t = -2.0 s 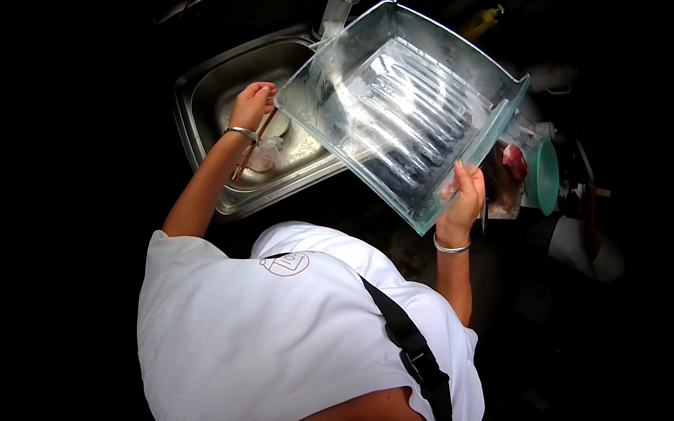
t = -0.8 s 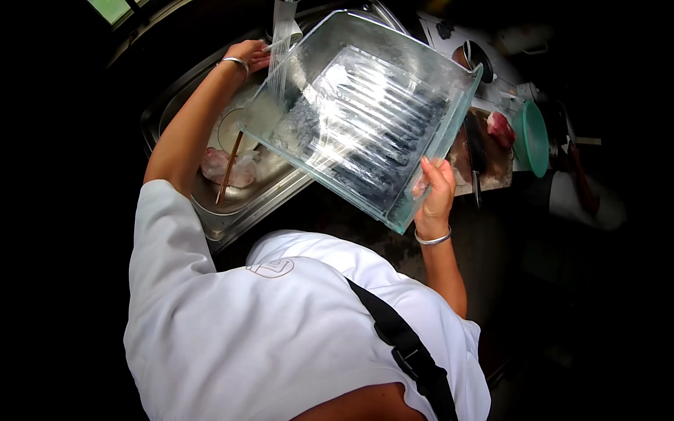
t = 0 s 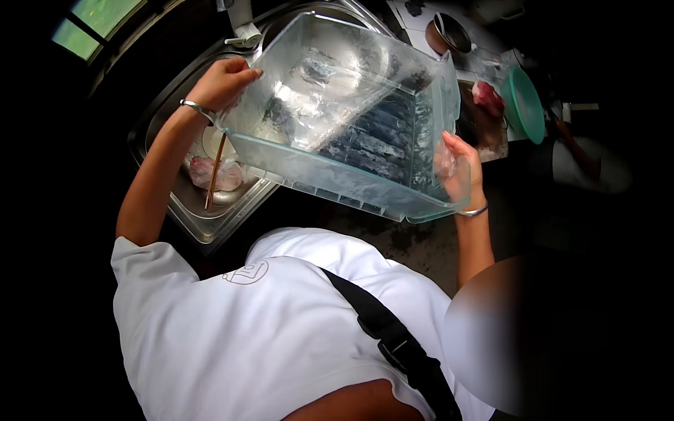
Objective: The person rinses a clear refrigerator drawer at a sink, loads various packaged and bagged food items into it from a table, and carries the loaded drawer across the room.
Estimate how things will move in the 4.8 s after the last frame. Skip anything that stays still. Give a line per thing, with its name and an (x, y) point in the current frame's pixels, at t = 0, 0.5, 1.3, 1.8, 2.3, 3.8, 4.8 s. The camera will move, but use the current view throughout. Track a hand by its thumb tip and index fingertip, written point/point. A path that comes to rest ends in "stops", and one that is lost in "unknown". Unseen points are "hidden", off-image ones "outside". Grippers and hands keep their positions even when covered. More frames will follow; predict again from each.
clear plastic refrigerator drawer: (348, 118) (349, 94) (414, 87) (424, 66) (422, 38) (443, 45) (466, 40)
left hand: (261, 71)/(248, 84) (257, 48)/(235, 60) (289, 52)/(283, 62) (304, 54)/(316, 63) (341, 62)/(346, 64) (261, 45)/(263, 37) (409, 118)/(447, 100)
right hand: (447, 134)/(449, 141) (434, 133)/(436, 139) (506, 126)/(509, 128) (507, 89)/(515, 97) (453, 89)/(475, 96) (479, 92)/(492, 100) (467, 80)/(478, 88)

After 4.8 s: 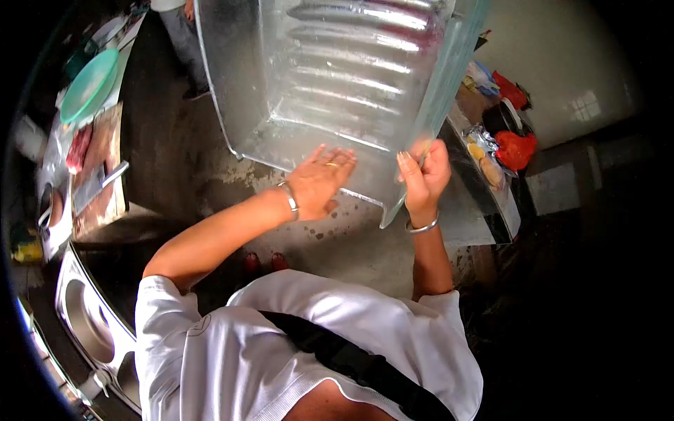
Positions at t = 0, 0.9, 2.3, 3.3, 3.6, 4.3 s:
clear plastic refrigerator drawer: (337, 89) (414, 185) (410, 287) (435, 156) (372, 110) (214, 127)
left hand: (334, 200)/(352, 159) (184, 253)/(178, 241) (175, 237)/(174, 233) (220, 192)/(224, 187) (268, 153)/(270, 146) (231, 151)/(233, 149)
right hand: (401, 154)/(416, 156) (402, 227)/(409, 229) (402, 295)/(407, 299) (432, 223)/(440, 231) (388, 205)/(401, 215) (273, 209)/(289, 213)

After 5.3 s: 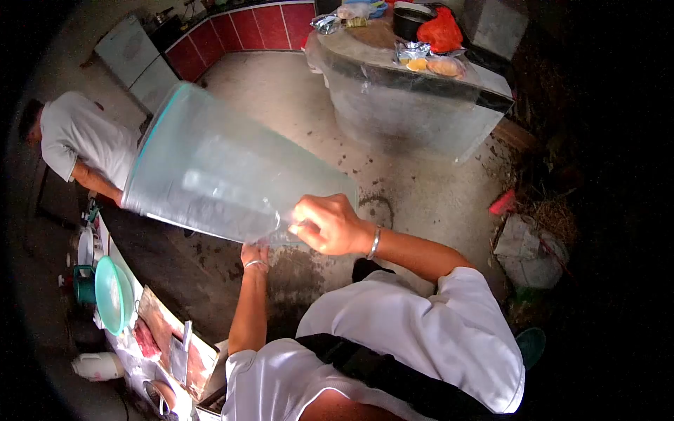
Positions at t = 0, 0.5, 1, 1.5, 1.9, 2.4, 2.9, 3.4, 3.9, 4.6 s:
clear plastic refrigerator drawer: (237, 174) (305, 57) (318, 23) (313, 10) (325, 3) (329, 3) stops
left hand: (253, 240)/(252, 233) (233, 194)/(232, 196) (206, 188)/(204, 190) (234, 76)/(232, 77) (258, 41)/(257, 42) (296, 2)/outside outside outside outside outside
right hand: (296, 225)/(305, 220) (341, 73)/(350, 74) (338, 32)/(341, 34) (320, 14)/(321, 16) (324, 6)/(323, 7) (319, 3)/(317, 4) outside/(314, 1) unknown

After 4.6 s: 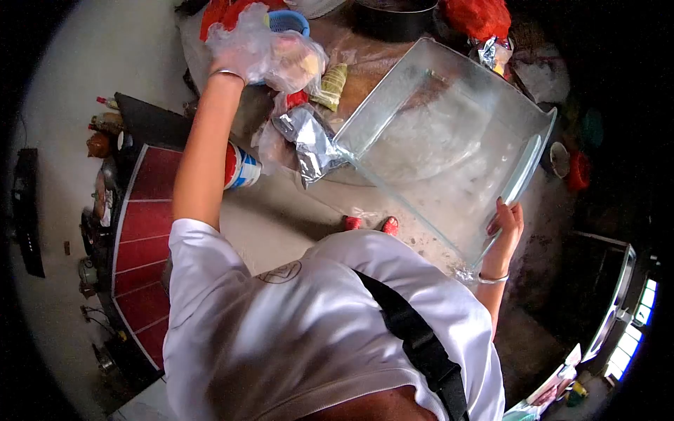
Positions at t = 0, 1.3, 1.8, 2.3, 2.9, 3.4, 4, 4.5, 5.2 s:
clear plastic refrigerator drawer: (448, 147) (457, 148) hidden hidden (459, 145) stops
clear plastic bag of peaches: (284, 59) (320, 26) hidden hidden (269, 46) (264, 69) (258, 78) (286, 44) (287, 85)
left hand: (274, 41)/(271, 16) outside unknown

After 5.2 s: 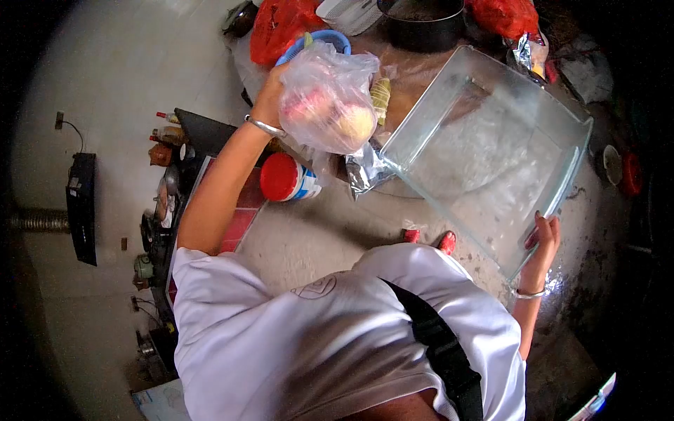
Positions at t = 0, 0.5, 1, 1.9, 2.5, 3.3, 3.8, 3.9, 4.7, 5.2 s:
clear plastic bag of peaches: (329, 105) (325, 99) (321, 104) (309, 103) (313, 111) (304, 92) (315, 82) (316, 82) (348, 84) (423, 95)
left hand: (316, 81)/(325, 68) (311, 83)/(316, 69) (302, 88)/(302, 67) (297, 100)/(292, 76) (292, 104)/(283, 80) (281, 72)/(292, 58) (282, 60)/(299, 52) (282, 60)/(300, 52) (308, 69)/(320, 60) (408, 75)/(411, 73)

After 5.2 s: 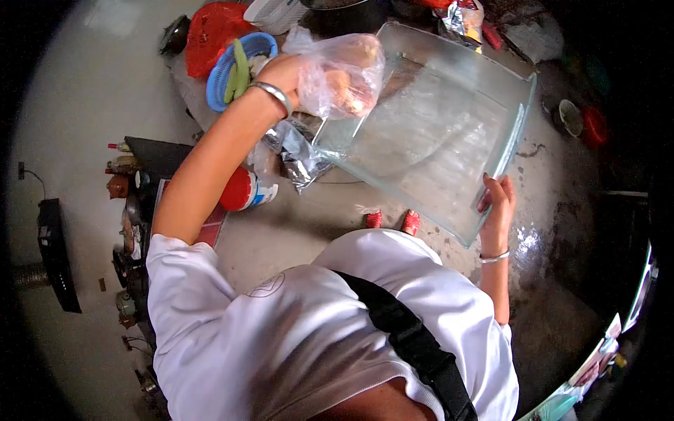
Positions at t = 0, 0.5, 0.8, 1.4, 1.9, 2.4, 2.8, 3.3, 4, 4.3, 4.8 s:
clear plastic refrigerator drawer: (434, 128) (437, 123) (441, 120) (442, 121) (428, 130) (425, 129) (421, 128) (413, 131) (407, 131) (408, 130) (413, 125)
clear plastic bag of peaches: (340, 78) (408, 77) (411, 74) (424, 66) (417, 61) (410, 65) (411, 67) (400, 66) stops
small knotted plastic bag of meat: hidden (282, 77) (282, 77) (282, 77) (282, 77) (282, 77) (282, 77) (282, 77) (286, 71) (274, 69) (333, 50)
left hand: (321, 60)/(325, 57) (397, 64)/(403, 64) (394, 59)/(392, 60) (418, 69)/(420, 48) (414, 81)/(410, 56) (414, 74)/(405, 47) (416, 89)/(411, 55) (362, 58)/(356, 32) (261, 70)/(257, 66) (243, 56)/(241, 59) (294, 23)/(296, 25)
right hand: (489, 177)/(492, 185) (488, 171)/(491, 175) (487, 166)/(492, 172) (486, 166)/(492, 172) (481, 179)/(483, 177) (476, 173)/(478, 177) (477, 178)/(479, 180) (474, 178)/(474, 182) (469, 177)/(471, 183) (470, 179)/(472, 181) (473, 170)/(476, 176)

